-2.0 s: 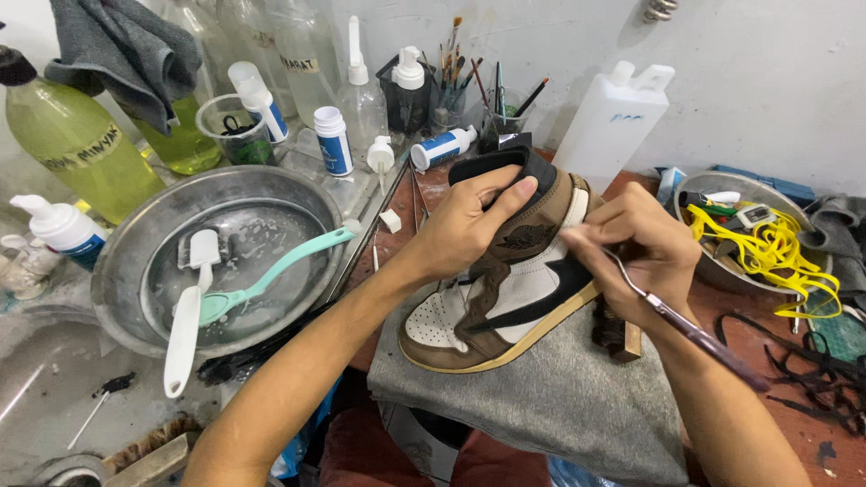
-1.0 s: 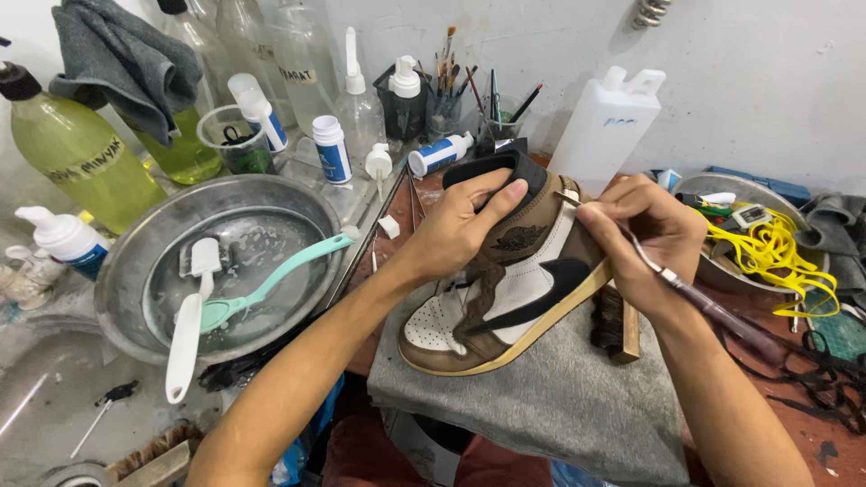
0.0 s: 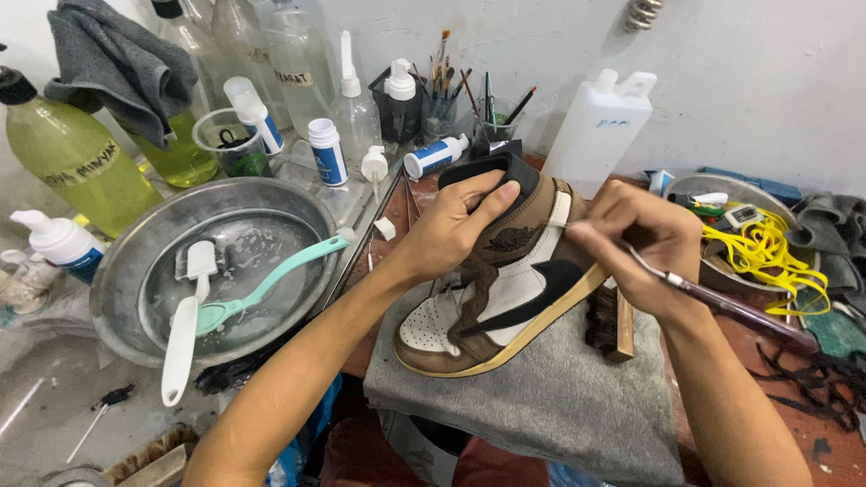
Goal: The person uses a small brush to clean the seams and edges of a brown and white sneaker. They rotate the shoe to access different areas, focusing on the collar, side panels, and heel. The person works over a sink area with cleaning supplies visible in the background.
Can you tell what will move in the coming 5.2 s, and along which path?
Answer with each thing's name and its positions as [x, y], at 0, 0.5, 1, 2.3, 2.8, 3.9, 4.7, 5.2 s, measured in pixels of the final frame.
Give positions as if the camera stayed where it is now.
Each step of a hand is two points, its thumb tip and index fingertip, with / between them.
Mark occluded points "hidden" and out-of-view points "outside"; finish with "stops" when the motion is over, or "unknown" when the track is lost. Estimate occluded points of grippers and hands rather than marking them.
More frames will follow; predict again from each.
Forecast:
palette knife with dark wooden handle: [682, 284] [677, 291] [676, 275] [670, 277] [665, 293] [666, 287] [657, 301] [653, 293]
right hand: [566, 224]/[586, 241] [562, 229]/[589, 245] [578, 203]/[602, 223] [582, 199]/[605, 220] [555, 231]/[583, 247] [563, 218]/[593, 242] [562, 227]/[580, 245] [571, 208]/[589, 229]

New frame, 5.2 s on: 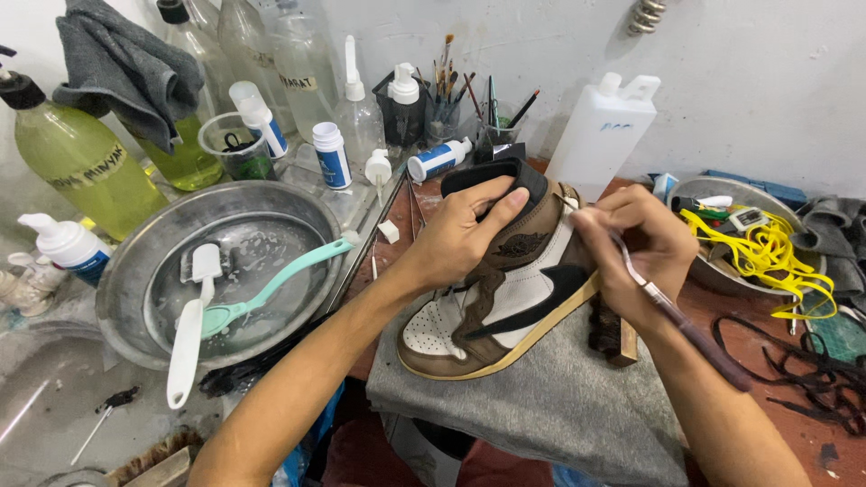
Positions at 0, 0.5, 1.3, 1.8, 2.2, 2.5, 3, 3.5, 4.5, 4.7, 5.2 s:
brown and white sneaker: [510, 289] [511, 289] [510, 288] [509, 287] [504, 286] [509, 281] [503, 279] [504, 282] [504, 284] [502, 285] [500, 271]
palette knife with dark wooden handle: [658, 296] [673, 287] [654, 303] [658, 298] [654, 314] [662, 311] [615, 312] [612, 314] [618, 316] [646, 296] [648, 285]
left hand: [523, 194]/[543, 189] [514, 195]/[537, 192] [515, 195]/[537, 190] [511, 197]/[535, 191] [510, 193]/[533, 196] [502, 185]/[531, 182] [504, 180]/[533, 175] [508, 186]/[534, 190] [506, 186]/[528, 188] [511, 186]/[532, 189] [525, 225]/[554, 182]
right hand: [575, 211]/[593, 232] [577, 212]/[598, 232] [567, 218]/[587, 241] [572, 212]/[589, 236] [551, 242]/[574, 261] [650, 232]/[626, 165] [584, 222]/[562, 219] [571, 223]/[578, 232] [579, 218]/[578, 229] [593, 201]/[590, 216] [579, 201]/[604, 211]

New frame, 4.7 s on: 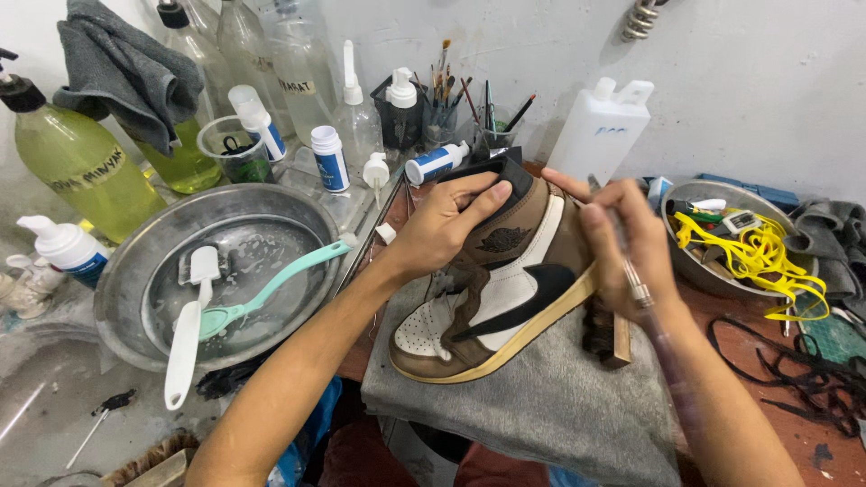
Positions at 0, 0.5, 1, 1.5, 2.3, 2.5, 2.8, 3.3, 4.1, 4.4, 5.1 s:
brown and white sneaker: [499, 285] [496, 271] [496, 270] [485, 264] [484, 269] [487, 270] [485, 271] [486, 272] [488, 277] [491, 275] [487, 293]
palette knife with dark wooden handle: [640, 296] [642, 285] [637, 293] [639, 287] [613, 293] [608, 303] [600, 314] [588, 326] [621, 343] [633, 325] [637, 349]
left hand: [507, 187]/[529, 190] [521, 226]/[549, 183] [527, 206]/[534, 149] [505, 188]/[495, 117] [497, 179]/[511, 190] [498, 180]/[512, 190] [495, 178]/[508, 191] [500, 181]/[511, 195] [499, 192]/[509, 200] [498, 187]/[508, 197] [514, 197]/[510, 222]
right hand: [589, 202]/[586, 217] [575, 202]/[600, 212] [577, 203]/[599, 217] [578, 201]/[596, 213] [559, 213]/[589, 219] [560, 222]/[583, 229] [545, 248]/[566, 257] [526, 258]/[560, 259] [554, 267]/[565, 275] [587, 221]/[588, 238] [586, 247]/[598, 256]

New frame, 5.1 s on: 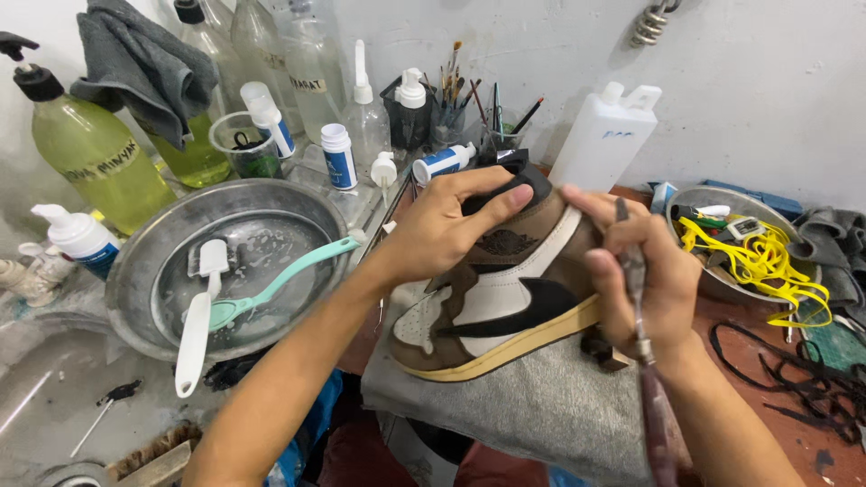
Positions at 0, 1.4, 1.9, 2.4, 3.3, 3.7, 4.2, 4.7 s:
brown and white sneaker: [497, 289] [518, 285] [513, 284] [510, 280] [521, 281] stops
palette knife with dark wooden handle: [644, 346] [640, 317] [618, 323] [599, 336] [639, 310] [627, 319] [630, 306] [646, 300]
left hand: [526, 195]/[520, 221] [530, 183]/[551, 191] [528, 191]/[551, 193] [523, 190]/[546, 186] [518, 191]/[545, 189] [530, 193]/[545, 188] [523, 194]/[542, 185] [541, 186]/[558, 183]
right hand: [595, 246]/[606, 255] [595, 214]/[598, 232] [565, 231]/[578, 248] [537, 250]/[554, 256] [577, 225]/[585, 235] [579, 224]/[580, 240] [587, 216]/[586, 235] [594, 209]/[598, 225]

